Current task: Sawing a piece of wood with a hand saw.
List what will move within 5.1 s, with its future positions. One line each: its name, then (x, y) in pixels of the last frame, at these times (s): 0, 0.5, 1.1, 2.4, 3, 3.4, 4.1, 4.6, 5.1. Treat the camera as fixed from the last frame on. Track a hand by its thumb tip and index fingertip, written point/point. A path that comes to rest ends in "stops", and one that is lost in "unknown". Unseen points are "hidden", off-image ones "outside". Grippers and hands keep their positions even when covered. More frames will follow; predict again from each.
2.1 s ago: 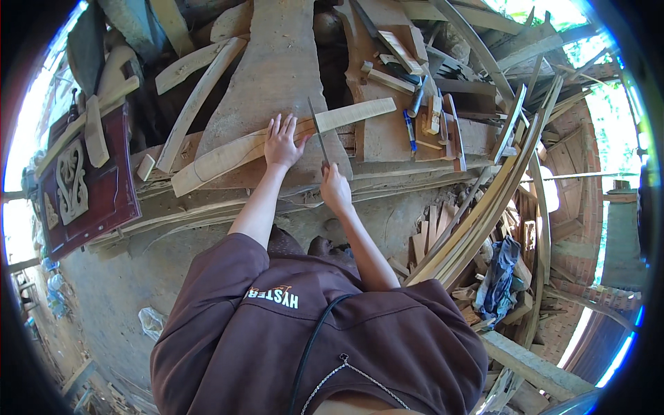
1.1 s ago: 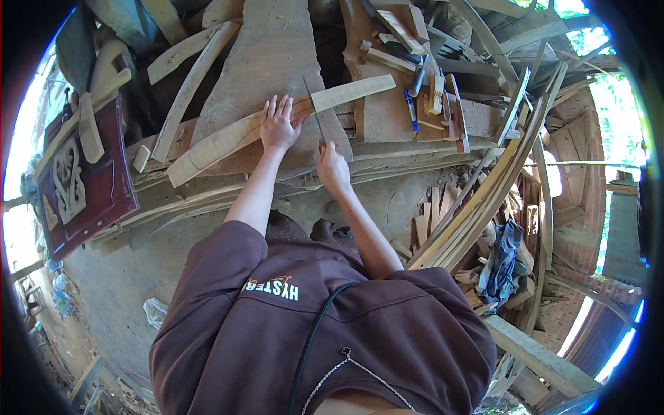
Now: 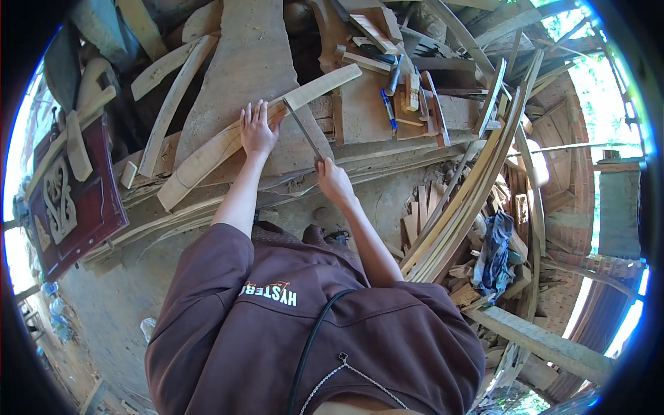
thin hand saw blade with brown wrapped grip: (305, 133) (324, 144) (296, 135) (294, 124) (297, 145) (294, 130) (296, 145) stops
left hand: (281, 117)/(265, 102) (284, 134)/(274, 114) (284, 133)/(274, 111) (286, 133)/(277, 112) (282, 132)/(272, 113) stops
right hand: (320, 164)/(325, 169) (336, 182)/(340, 187) (305, 171)/(309, 169) (302, 156)/(307, 158) (302, 178)/(308, 177) (301, 161)/(305, 163) (306, 182)/(311, 186) stops

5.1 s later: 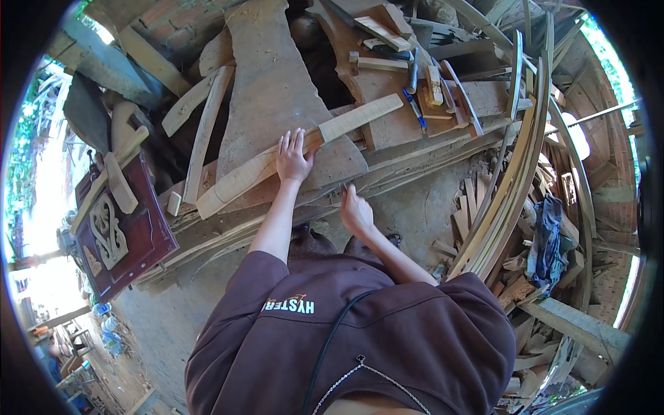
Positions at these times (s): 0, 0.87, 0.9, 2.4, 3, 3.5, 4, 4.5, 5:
thin hand saw blade with brown wrapped grip: (332, 158) (327, 148) (331, 154) (334, 163) (332, 153) (332, 156) (334, 152) (336, 154) (327, 141)
right hand: (343, 192)/(348, 194) (338, 181)/(344, 183) (340, 188)/(346, 190) (346, 200)/(352, 204) (344, 188)/(351, 190) (344, 191)/(350, 193) (343, 188)/(349, 191) (352, 186)/(358, 189) (341, 174)/(346, 176)

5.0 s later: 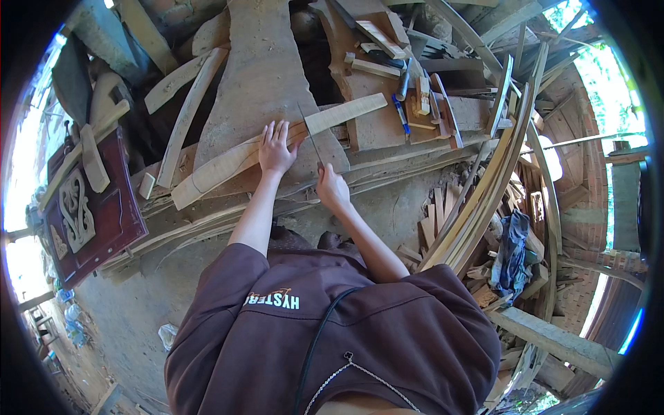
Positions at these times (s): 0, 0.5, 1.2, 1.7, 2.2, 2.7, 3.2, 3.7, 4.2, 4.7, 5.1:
thin hand saw blade with brown wrapped grip: (310, 136) (312, 143) (316, 146) (314, 144) (317, 153) (316, 153) (316, 149) (314, 149) (314, 146) (312, 141) (308, 125)
right hand: (320, 170)/(325, 173) (322, 179)/(328, 183) (325, 181)/(330, 184) (325, 180)/(330, 184) (327, 188)/(332, 192) (327, 189)/(330, 193) (326, 182)/(330, 185) (323, 179)/(327, 183) (323, 181)/(328, 185) (324, 176)/(330, 180) (319, 159)/(323, 163)

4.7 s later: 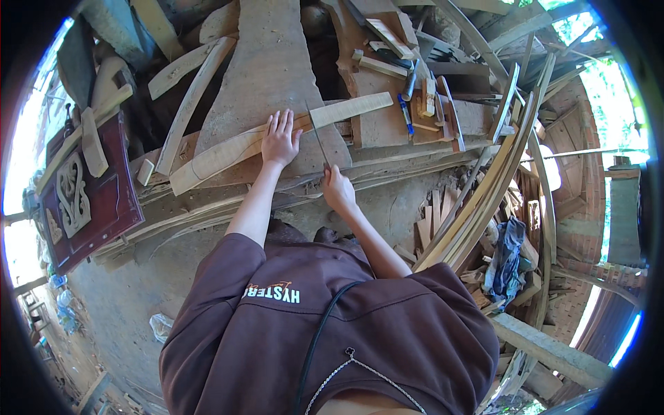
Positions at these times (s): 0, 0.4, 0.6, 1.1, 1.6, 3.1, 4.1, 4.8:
thin hand saw blade with brown wrapped grip: (316, 135) (313, 119) (323, 149) (323, 147) (326, 140) (324, 133) (320, 128) (316, 129)
right hand: (326, 171)/(332, 175) (322, 153)/(326, 158) (331, 185)/(336, 189) (331, 182)/(336, 187) (338, 172)/(340, 176) (336, 167)/(339, 172) (331, 159)/(333, 161) (328, 159)/(329, 159)

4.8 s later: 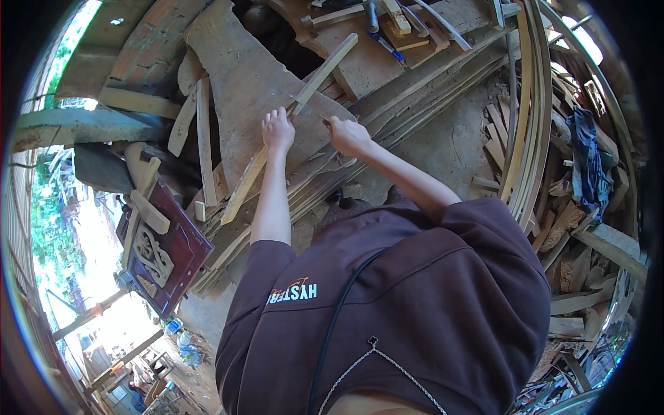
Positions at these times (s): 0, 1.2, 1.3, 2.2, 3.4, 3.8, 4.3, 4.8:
thin hand saw blade with brown wrapped grip: (306, 109) (308, 112) (319, 120) (298, 103) (291, 94) (312, 112) stops
right hand: (331, 128)/(335, 127) (339, 138)/(342, 136) (348, 144)/(353, 144) (324, 120)/(329, 121) (318, 115)/(324, 115) (341, 135)/(348, 136) (345, 136)/(351, 137) (335, 138)/(343, 138)

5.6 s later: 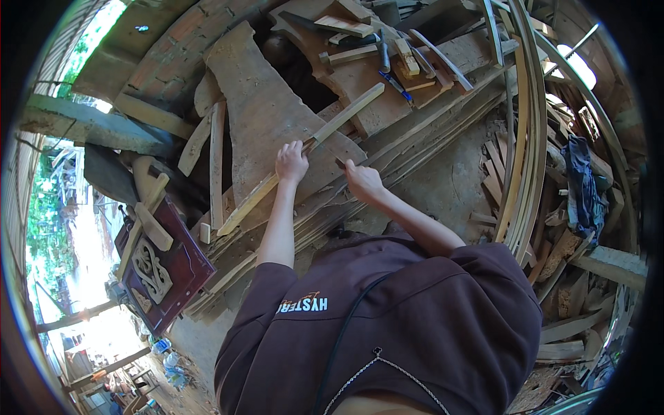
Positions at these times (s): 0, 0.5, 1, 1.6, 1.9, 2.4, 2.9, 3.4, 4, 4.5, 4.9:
thin hand saw blade with brown wrapped grip: (320, 144) (327, 149) (331, 151) (334, 146) (330, 106) (342, 118) (331, 126) (341, 134) (336, 128) (328, 129) (321, 131)
left hand: (303, 152)/(301, 147) (304, 151)/(300, 147) (305, 151)/(299, 147) (309, 149)/(301, 147) (309, 151)/(298, 141) (363, 152)/(369, 144) (363, 153)/(362, 146) (354, 149)/(361, 152) (363, 151)/(367, 158) (358, 150)/(360, 159) (355, 152)/(354, 157)
right hand: (346, 172)/(352, 170) (350, 172)/(355, 171) (356, 180)/(363, 180) (366, 171)/(371, 170) (373, 150)/(376, 163) (368, 164)/(364, 174) (371, 183)/(374, 154) (387, 166)/(387, 164) (398, 160)/(400, 164) (381, 172)/(384, 160) (381, 176)/(378, 159)

